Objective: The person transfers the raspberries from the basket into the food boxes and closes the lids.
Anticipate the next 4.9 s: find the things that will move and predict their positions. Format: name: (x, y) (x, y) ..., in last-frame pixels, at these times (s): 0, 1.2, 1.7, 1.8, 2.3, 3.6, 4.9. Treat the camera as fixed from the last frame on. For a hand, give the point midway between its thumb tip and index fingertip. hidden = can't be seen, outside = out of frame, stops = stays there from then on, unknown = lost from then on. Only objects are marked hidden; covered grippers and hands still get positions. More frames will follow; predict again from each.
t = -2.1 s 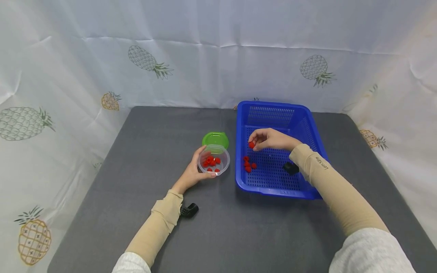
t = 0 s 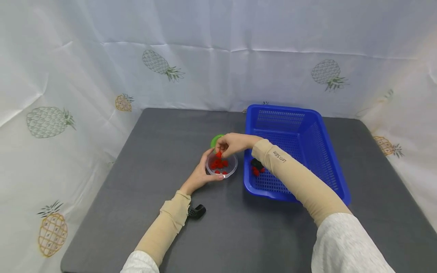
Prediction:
right hand: (220, 156) (221, 169) (220, 167) (218, 165) (224, 153) (257, 158) (258, 163)

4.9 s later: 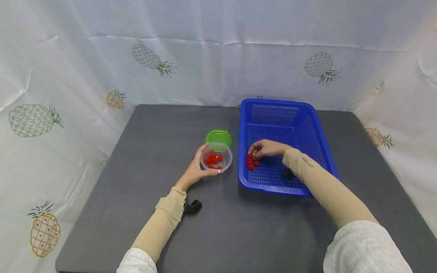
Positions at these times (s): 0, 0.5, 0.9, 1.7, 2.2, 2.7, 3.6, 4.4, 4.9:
red raspberry: (250, 157) (250, 157) (252, 155) (253, 141) (241, 134) (222, 130) (211, 139) (212, 152) (213, 156)
right hand: (252, 157) (253, 158) (254, 156) (255, 142) (241, 135) (222, 131) (212, 140) (213, 152) (213, 154)

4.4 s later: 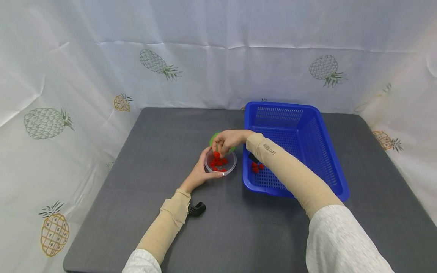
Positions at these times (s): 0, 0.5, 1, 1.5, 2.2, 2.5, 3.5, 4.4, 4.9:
right hand: (217, 154) (218, 156) (217, 154) (220, 145) (251, 137) (257, 146) (263, 164) (266, 169) (265, 164)

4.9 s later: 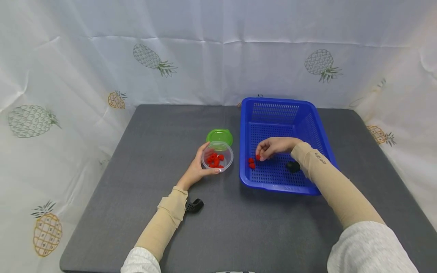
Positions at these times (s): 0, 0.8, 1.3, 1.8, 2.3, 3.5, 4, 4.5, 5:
red raspberry: (258, 157) (257, 140) (252, 130) (237, 129) (220, 136) (210, 147) (212, 152) (212, 155) hidden
right hand: (261, 159) (260, 142) (254, 132) (238, 130) (222, 136) (212, 148) stops

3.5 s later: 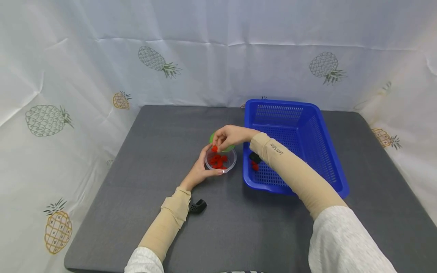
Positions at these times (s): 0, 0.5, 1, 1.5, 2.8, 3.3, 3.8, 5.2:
red raspberry: (254, 163) (254, 163) (254, 163) (254, 163) (254, 163) (254, 163) (254, 161) (256, 150)
right hand: (216, 149) (217, 153) (216, 154) (215, 151) (257, 147) (256, 160) (256, 162) (257, 150)

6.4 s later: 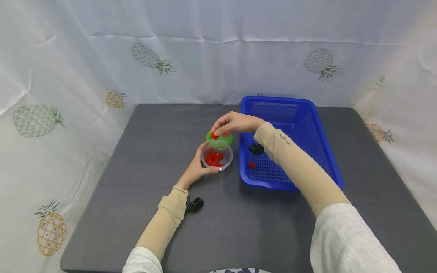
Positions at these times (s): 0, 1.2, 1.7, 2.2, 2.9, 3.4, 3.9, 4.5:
red raspberry: (214, 135) (213, 151) (213, 156) hidden hidden hidden hidden hidden
right hand: (213, 134) (211, 149) (211, 148) (210, 145) (235, 129) (251, 142) (252, 155) (252, 162)

